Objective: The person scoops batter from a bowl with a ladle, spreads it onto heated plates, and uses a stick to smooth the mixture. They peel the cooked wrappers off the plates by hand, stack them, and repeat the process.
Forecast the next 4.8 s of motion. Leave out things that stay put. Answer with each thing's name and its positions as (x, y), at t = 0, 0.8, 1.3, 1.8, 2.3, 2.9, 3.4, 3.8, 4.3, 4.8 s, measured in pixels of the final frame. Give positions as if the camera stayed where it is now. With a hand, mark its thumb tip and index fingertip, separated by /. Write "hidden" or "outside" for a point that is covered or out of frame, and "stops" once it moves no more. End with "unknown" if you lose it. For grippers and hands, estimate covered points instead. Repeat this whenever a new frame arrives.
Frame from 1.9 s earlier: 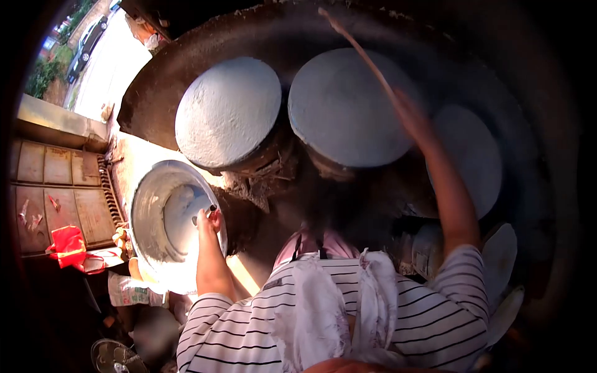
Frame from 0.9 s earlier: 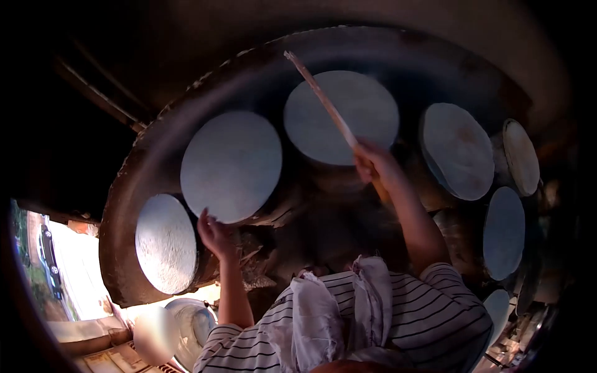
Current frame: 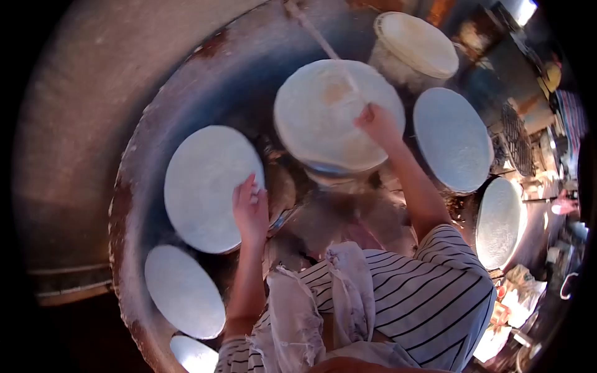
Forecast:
long wooden spreading stick: (336, 61) (391, 44) (456, 65) (540, 224) (520, 235) (517, 180) (501, 116) (493, 112) (509, 117) (540, 119)
thin round wrapper with browned patch: (338, 114) (352, 113) (428, 98) (514, 199) (489, 227) (511, 237) (455, 146) (458, 145) (474, 138) (486, 119)
left hand: (261, 190)/(255, 173) (285, 100)/(280, 103) (418, 116)/(409, 116) (538, 162)/(536, 157) (513, 192)/(513, 191) (539, 218)/(540, 217) (451, 92)/(447, 90) (458, 97)/(454, 94) (465, 97)/(461, 93) (487, 72)/(483, 68)
right hand: (357, 121)/(365, 118) (404, 81)/(409, 84) (440, 66)/(444, 64) (524, 234)/(525, 237) (506, 249)/(506, 254) (518, 256)/(519, 259) (497, 154)/(498, 156) (493, 149)/(496, 152) (502, 156)/(503, 155) (518, 143)/(527, 144)

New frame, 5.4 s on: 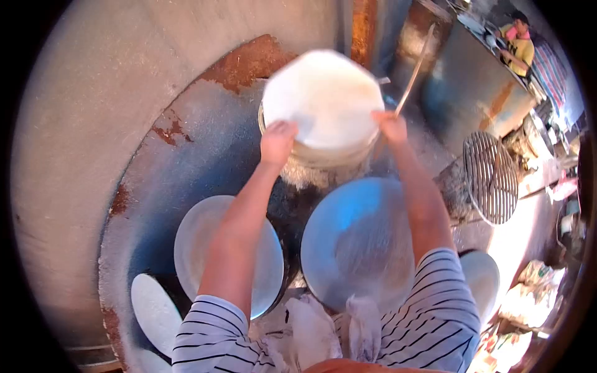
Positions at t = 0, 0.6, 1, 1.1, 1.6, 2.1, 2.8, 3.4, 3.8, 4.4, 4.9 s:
long wooden spreading stick: (415, 73) (394, 112) (196, 362) outside outside outside outside hidden hidden outside (294, 359)
thin round wrapper with browned patch: (324, 100) (314, 121) stops
left hand: (291, 134)/(296, 127) (247, 282)/(243, 270) outside outside outside outside outside unknown
right hand: (375, 115)/(376, 114) (379, 141)/(377, 139) outside outside outside outside outside unknown

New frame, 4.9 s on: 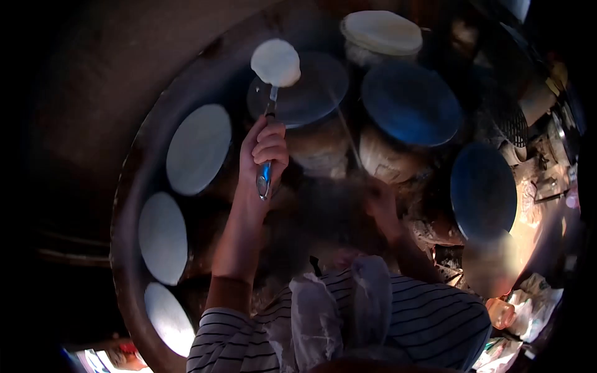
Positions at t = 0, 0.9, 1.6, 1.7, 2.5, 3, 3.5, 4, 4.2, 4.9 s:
long wooden spreading stick: (347, 135) (325, 88) (309, 76) (317, 72) (288, 67) (315, 55) (294, 58) (278, 78) (289, 71) (313, 74)
metal ladle: (271, 107) (287, 61) (267, 58) (258, 65) (250, 61) (254, 66) (255, 75) (246, 77) (246, 86) (267, 59)
left hand: (263, 117)/(258, 134) (294, 76)/(295, 66) (265, 84)/(266, 69) (262, 86)/(261, 74) (256, 84)/(246, 80) (262, 91)/(247, 89) (267, 102)/(251, 100) (261, 101)/(240, 102) (261, 112)/(240, 112) (258, 88)/(264, 92)
right hand: (360, 193)/(358, 178) (318, 122)/(321, 111) (312, 103)/(312, 95) (324, 99)/(323, 89) (315, 87)/(304, 79) (343, 71)/(334, 65) (324, 67)/(319, 66) (313, 76)/(306, 76) (319, 68)/(314, 69) (348, 75)/(340, 73)

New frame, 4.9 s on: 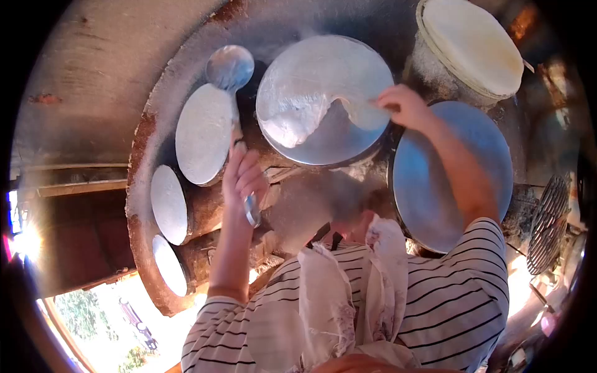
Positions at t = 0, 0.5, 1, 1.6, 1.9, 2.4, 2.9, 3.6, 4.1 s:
long wooden spreading stick: (340, 99) (250, 134) (304, 166) (326, 164) (350, 151) (328, 182) (305, 216) (486, 253) (486, 226)
metal ladle: (236, 126) (145, 173) (137, 193) (207, 171) (271, 162) (284, 175) (245, 254) (482, 237) (473, 183)
left hand: (234, 149)/(237, 163) (164, 209)/(155, 172) (163, 229)/(147, 194) (224, 217)/(212, 177) (271, 174)/(278, 150) (294, 179)/(291, 185) (234, 248)/(224, 274) (479, 248)/(489, 229) (467, 196)/(481, 177)
right hand: (392, 117)/(381, 111) (258, 158)/(263, 151) (294, 190)/(304, 183) (333, 198)/(338, 181) (365, 202)/(368, 189) (327, 223)/(333, 210) (329, 244)/(327, 231) (442, 268)/(461, 267) (448, 259)/(457, 249)

